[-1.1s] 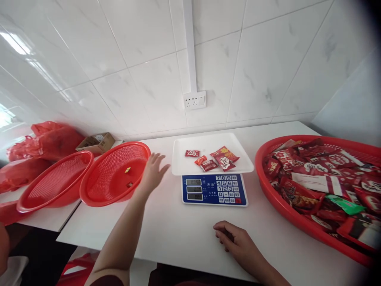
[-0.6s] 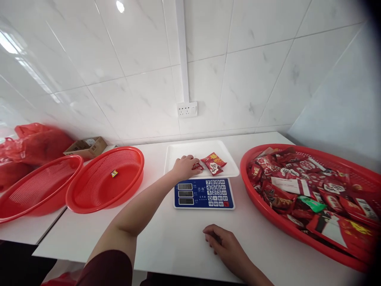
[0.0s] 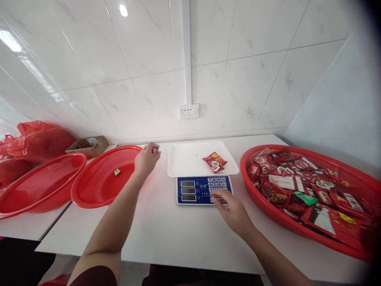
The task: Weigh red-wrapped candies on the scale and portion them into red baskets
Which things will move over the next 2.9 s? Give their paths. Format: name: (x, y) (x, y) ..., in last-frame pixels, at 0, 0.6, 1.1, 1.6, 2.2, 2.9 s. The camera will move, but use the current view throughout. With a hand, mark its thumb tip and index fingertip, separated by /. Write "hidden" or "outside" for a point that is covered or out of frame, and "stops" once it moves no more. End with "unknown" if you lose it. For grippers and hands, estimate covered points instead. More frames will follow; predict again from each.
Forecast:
bunch of small red and orange candies: (155, 150) (136, 176) (132, 164) stops
left hand: (160, 153)/(157, 148) (141, 186)/(141, 178) (144, 194)/(149, 186) (146, 161)/(145, 153) (217, 198)/(222, 189) (217, 180)/(210, 169)
right hand: (213, 197)/(209, 195) (207, 162)/(206, 158) (142, 167)/(143, 151) (247, 182)/(243, 167) (274, 188)/(266, 179) (230, 189)/(224, 177)

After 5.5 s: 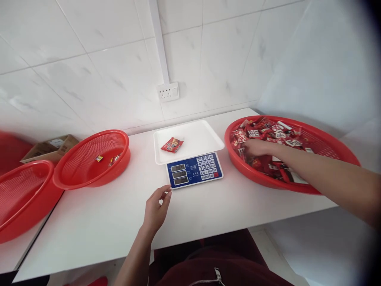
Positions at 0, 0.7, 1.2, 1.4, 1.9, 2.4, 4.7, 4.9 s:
small red packet with white lettering: hidden hidden (245, 128) (209, 137) (188, 141) stops
dark red packet with white label: hidden hidden hidden (219, 146) (199, 142) (194, 147) stops
left hand: (170, 193)/(172, 187) (178, 192)/(180, 187) (182, 194)/(184, 189) (181, 196)/(185, 191) (166, 200)/(169, 193) (170, 199)/(174, 193) (183, 197)/(185, 193) (186, 198)/(188, 193)
right hand: (238, 147)/(238, 146) (253, 141)/(251, 137) (235, 136)/(236, 137) (208, 142)/(207, 143) (194, 137)/(191, 133) (190, 140)/(190, 134) (245, 165)/(238, 148) (244, 161)/(238, 146)

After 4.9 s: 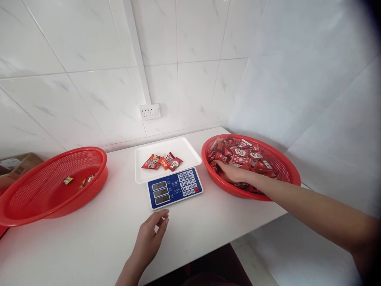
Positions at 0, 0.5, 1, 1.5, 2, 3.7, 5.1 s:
orange-red wrapped candy: hidden hidden hidden (209, 180) (182, 211) (162, 167) (160, 167)
left hand: (166, 219)/(169, 213) (165, 221)/(168, 213) (165, 222)/(168, 215) (172, 221)/(175, 212) (180, 214)/(180, 204) (164, 159)/(163, 157) (179, 235)/(183, 235)
right hand: (219, 175)/(214, 162) (229, 158)/(224, 152) (232, 155)/(229, 157) (205, 173)/(204, 174) (184, 212)/(178, 196) (196, 223)/(189, 217) (226, 169)/(222, 173)

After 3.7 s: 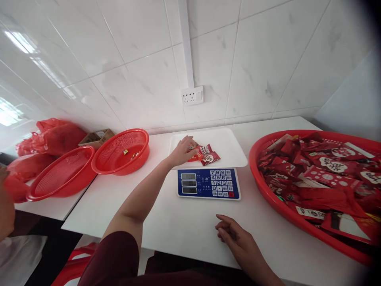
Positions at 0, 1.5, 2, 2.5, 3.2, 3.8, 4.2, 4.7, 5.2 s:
small red candy: hidden hidden hidden hidden hidden (252, 178) (205, 219) (206, 225) (192, 167)
left hand: (197, 150)/(196, 147) (198, 230)/(203, 231) (199, 228)/(204, 229) (199, 227)/(204, 228) (199, 227)/(204, 228) (202, 229)/(206, 224) (203, 225)/(204, 222) (205, 228)/(208, 225) (189, 170)/(192, 167)
right hand: (220, 228)/(214, 218) (285, 183)/(277, 186) (289, 184)/(279, 179) unknown

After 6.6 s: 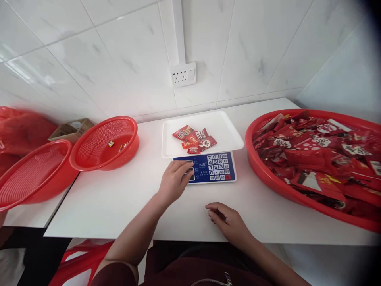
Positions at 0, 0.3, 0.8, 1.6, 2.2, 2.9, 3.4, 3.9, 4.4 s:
small red candy: (193, 150) (194, 149) (254, 144) hidden hidden hidden hidden hidden hidden
small dark red packet: hidden hidden hidden (283, 140) (264, 129) (186, 134) (190, 145) stops
left hand: (191, 172)/(194, 166) (190, 150)/(192, 151) (247, 143)/(247, 145) (280, 157)/(280, 150) (256, 137)/(268, 121) (187, 137)/(187, 129) (170, 171)/(169, 163) (171, 183)/(174, 177) (181, 158)/(181, 148)
right hand: (210, 212)/(204, 209) (211, 211)/(205, 209) (212, 215)/(203, 211) (214, 220)/(205, 215) (215, 218)/(206, 216) (211, 217)/(205, 217) (210, 217)/(204, 216) (208, 214)/(203, 213) (208, 213)/(203, 213)

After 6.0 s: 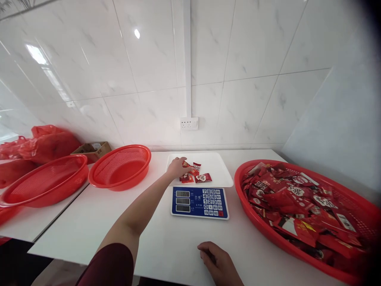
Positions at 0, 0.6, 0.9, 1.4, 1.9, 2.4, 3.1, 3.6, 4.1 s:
large red snack packet with yellow print: (186, 165) (181, 160) (153, 150) (125, 171) (129, 173) (129, 173) (129, 173) (129, 173) hidden
small red packet with white lettering: (196, 167) (196, 167) (196, 167) (196, 167) (196, 167) (196, 164) (207, 169) (205, 171) (150, 153)
dark red packet with white label: (203, 178) (203, 178) (203, 178) (203, 178) (203, 178) (203, 178) (205, 179) (203, 181) (152, 158)
orange-red wrapped candy: hidden (190, 167) (161, 153) hidden hidden hidden hidden hidden hidden
orange-red wrapped candy: (186, 180) (186, 180) (186, 180) (186, 180) (186, 180) (195, 169) (199, 180) (197, 182) hidden
small dark red packet: (186, 176) (181, 168) (155, 159) (147, 169) (141, 179) stops
left hand: (194, 168)/(187, 159) (188, 161)/(183, 160) (158, 150)/(153, 149) (151, 165)/(146, 173) (186, 177)/(186, 170) (196, 164)/(195, 160) (211, 176)/(209, 176) (209, 178)/(208, 175) (155, 154)/(154, 152)

